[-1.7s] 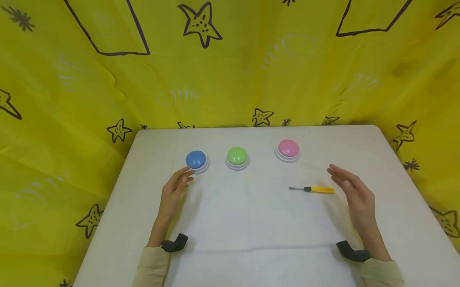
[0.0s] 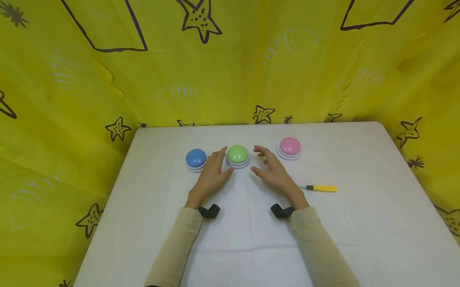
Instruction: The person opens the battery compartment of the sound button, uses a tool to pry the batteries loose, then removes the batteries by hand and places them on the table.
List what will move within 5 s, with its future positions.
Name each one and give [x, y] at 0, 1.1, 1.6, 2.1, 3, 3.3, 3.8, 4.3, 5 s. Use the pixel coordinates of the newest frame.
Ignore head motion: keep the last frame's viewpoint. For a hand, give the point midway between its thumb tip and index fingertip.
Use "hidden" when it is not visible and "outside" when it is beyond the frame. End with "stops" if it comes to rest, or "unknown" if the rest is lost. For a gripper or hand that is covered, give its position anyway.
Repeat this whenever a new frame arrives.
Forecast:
green sound button: [238, 156] [239, 155] [238, 156] [236, 162] [233, 165] stops
right hand: [256, 158] [250, 156] [248, 157] [245, 164] [246, 170] [246, 172] stops

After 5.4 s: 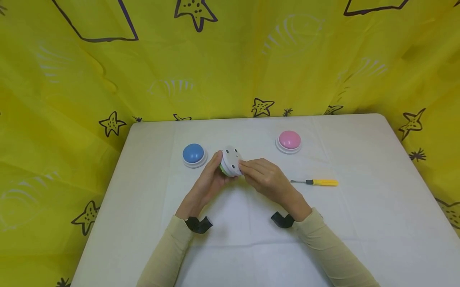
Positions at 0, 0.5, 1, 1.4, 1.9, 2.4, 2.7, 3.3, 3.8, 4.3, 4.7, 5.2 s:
green sound button: [231, 161] [231, 164] [231, 165] [233, 166] [232, 165] [234, 168] [234, 169] [229, 170] stops
white battery cover: [238, 165] [238, 168] [238, 169] [238, 169] [238, 168] [241, 166] [243, 164] [250, 155] stops
blue and orange battery: hidden hidden hidden hidden hidden [239, 169] [237, 169] [231, 173] stops
blue and orange battery: hidden hidden hidden hidden hidden [241, 173] [240, 173] [232, 177] stops
left hand: [229, 151] [231, 154] [231, 153] [232, 154] [231, 153] [233, 155] [231, 156] [226, 158] stops
right hand: [244, 171] [247, 174] [247, 175] [245, 175] [246, 172] [250, 167] [252, 163] [258, 151] [258, 149] [255, 148] [256, 151] [255, 158]

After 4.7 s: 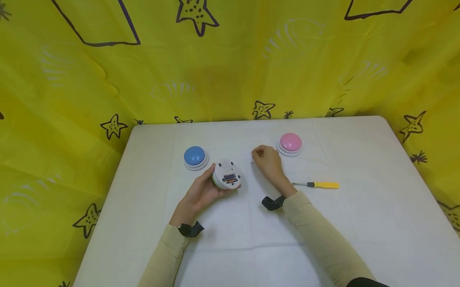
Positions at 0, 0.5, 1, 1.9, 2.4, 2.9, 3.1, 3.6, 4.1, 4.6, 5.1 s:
green sound button: [226, 175] [228, 175] [232, 176] [234, 180] stops
yellow-handled screwdriver: [316, 185] [316, 185] [316, 185] [314, 185] [313, 185] [315, 185] [315, 184] [297, 179] [284, 177] [270, 179] [265, 179]
blue and orange battery: [229, 177] [230, 177] [233, 179] [237, 183] [237, 183] [236, 184] [235, 183] [232, 183] [233, 184] stops
blue and orange battery: [231, 180] [231, 181] [235, 183] [238, 186] [238, 187] [237, 188] [236, 187] [233, 187] [233, 188] [235, 187] [237, 187]
left hand: [223, 163] [225, 164] [229, 165] [233, 167] stops
right hand: [257, 153] [256, 161] [255, 168] [289, 182] [309, 185] [318, 188] [317, 187] [299, 181] [286, 179] [271, 181] [268, 182]

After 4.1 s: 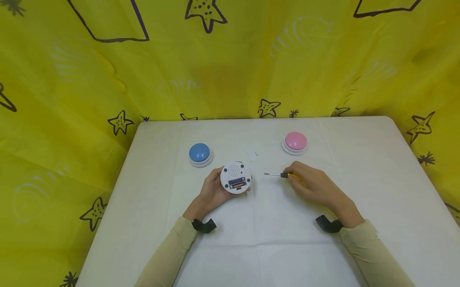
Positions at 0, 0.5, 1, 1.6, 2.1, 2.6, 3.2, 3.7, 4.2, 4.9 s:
yellow-handled screwdriver: [289, 175] [274, 177] [270, 177] [270, 176] [272, 179] [272, 181] [271, 180] [273, 179] [277, 181] [278, 183]
right hand: [291, 178] [276, 179] [273, 180] [272, 179] [273, 182] [271, 184] [271, 183] [273, 183] [277, 183] [279, 185]

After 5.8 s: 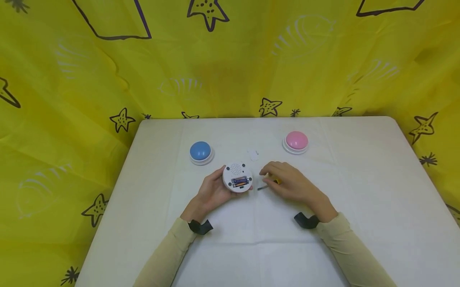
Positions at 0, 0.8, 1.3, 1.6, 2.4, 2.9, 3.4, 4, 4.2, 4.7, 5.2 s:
green sound button: [238, 177] [240, 178] [239, 177] [239, 177] [239, 178] [239, 178] [238, 178] [233, 172] stops
blue and orange battery: [240, 180] [244, 182] [247, 178] [251, 173] [262, 158] stops
blue and orange battery: [241, 184] [245, 186] [244, 184] [243, 183] [243, 184] [243, 185] [243, 184] [240, 176] [238, 174] stops
right hand: [266, 180] [255, 184] [257, 176] [257, 168] [266, 151] [266, 150] [266, 149] [265, 157] [268, 169] [275, 187] [269, 183]

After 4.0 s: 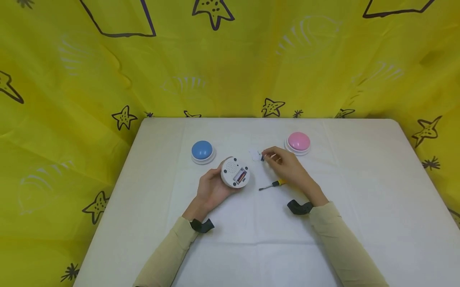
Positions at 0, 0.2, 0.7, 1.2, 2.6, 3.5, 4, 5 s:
yellow-handled screwdriver: [280, 183] [280, 183] [280, 182] [275, 182] [268, 183] [254, 182] [251, 182] [257, 189]
blue and orange battery: [242, 176] [240, 175] [238, 172] [240, 171] [242, 170] [235, 165] [234, 167] [237, 170]
left hand: [231, 163] [228, 163] [225, 164] [229, 170] [231, 173] [220, 164] stops
right hand: [268, 158] [270, 170] [277, 188] [271, 184] [264, 185] [256, 186] [254, 186] [257, 192]

